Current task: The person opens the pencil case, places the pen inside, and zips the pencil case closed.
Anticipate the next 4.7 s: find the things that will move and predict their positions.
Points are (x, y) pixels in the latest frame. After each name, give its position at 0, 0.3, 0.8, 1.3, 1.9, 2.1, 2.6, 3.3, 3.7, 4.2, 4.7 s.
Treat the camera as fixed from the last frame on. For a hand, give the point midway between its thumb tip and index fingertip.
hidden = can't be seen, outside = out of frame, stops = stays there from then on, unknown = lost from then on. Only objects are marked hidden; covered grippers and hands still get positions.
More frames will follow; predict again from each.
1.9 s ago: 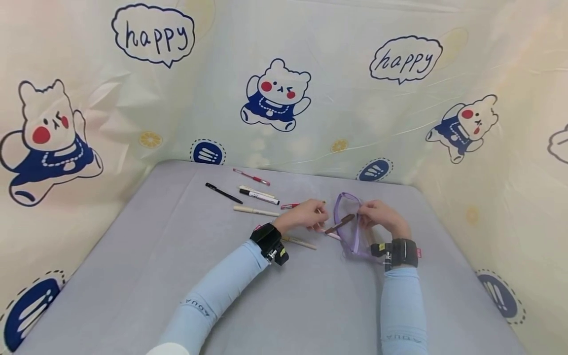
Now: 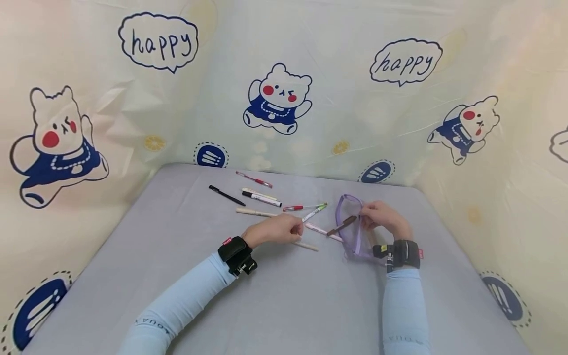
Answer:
tan pen: (298, 244) (298, 244) (297, 249) (296, 249) (297, 244) (300, 243) (311, 236) (328, 225) (335, 224) (341, 223) (349, 221)
left hand: (292, 239) (291, 242) (288, 247) (287, 250) (292, 245) (296, 241) (307, 233) (322, 224) (329, 224) (334, 223) (342, 221)

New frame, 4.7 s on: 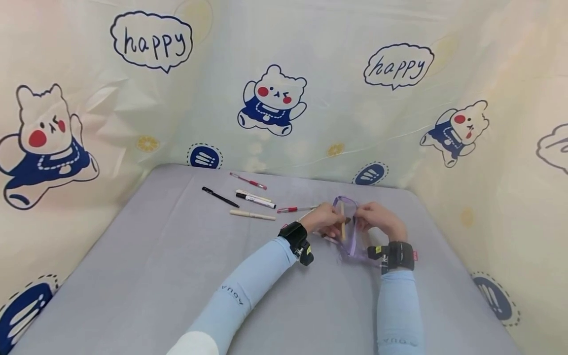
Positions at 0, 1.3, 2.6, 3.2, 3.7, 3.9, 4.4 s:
tan pen: (343, 223) (355, 227) stops
left hand: (336, 223) (324, 213) (300, 225) (308, 230) (309, 230) (309, 232) (305, 234)

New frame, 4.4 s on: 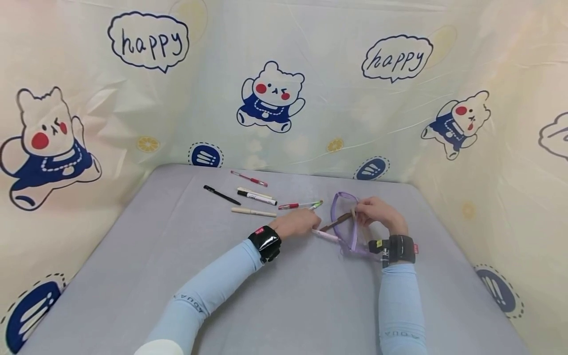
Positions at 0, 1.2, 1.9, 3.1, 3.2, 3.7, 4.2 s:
pale pink pen: (319, 233) (325, 221) (336, 219) (352, 226) stops
left hand: (305, 230) (313, 228) (325, 225) (328, 214) (327, 214) (314, 212) (304, 208)

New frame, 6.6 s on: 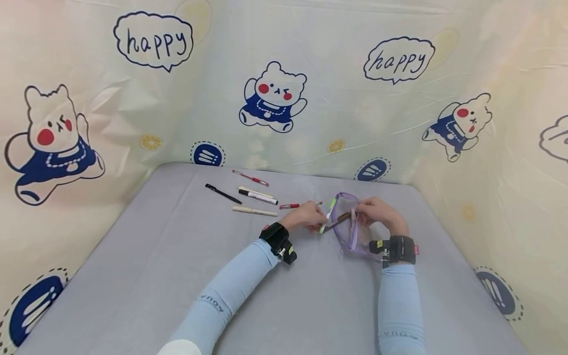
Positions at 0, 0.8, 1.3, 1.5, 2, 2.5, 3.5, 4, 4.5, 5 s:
left hand: (317, 224) (340, 221) (337, 218) (335, 218) (325, 213) (315, 210) (281, 203) (265, 203) (255, 209) (254, 210)

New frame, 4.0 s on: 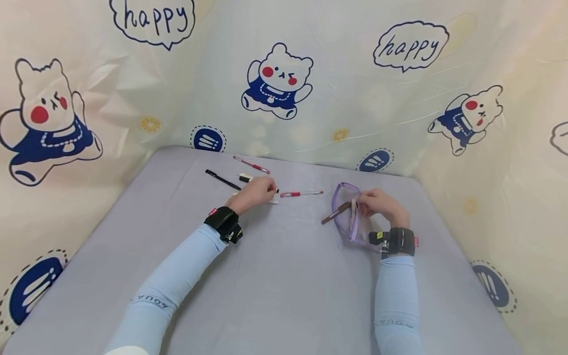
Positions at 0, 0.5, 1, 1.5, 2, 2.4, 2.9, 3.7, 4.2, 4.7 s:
cream pen: (272, 202) (272, 202) (266, 201) (268, 199) (272, 207) (283, 210) (293, 213) (319, 217) (328, 210) (340, 209)
left hand: (266, 192) (256, 198) (255, 199) (259, 199) (269, 203) (278, 205) (287, 208) (313, 212) (322, 208) (333, 207)

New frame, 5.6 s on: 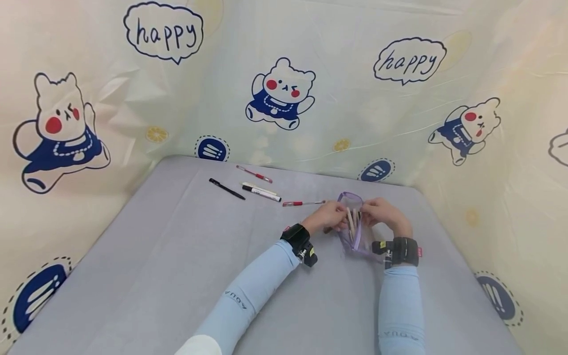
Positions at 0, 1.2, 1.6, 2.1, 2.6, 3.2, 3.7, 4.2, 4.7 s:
clear pen with red grip: (304, 203) (304, 203) (304, 203) (304, 203) (304, 203) (308, 203) (308, 204) (310, 203) (315, 204)
left hand: (339, 213) (325, 205) (314, 197) (299, 192) (292, 196) (291, 202) (292, 204) (296, 206) (301, 212)

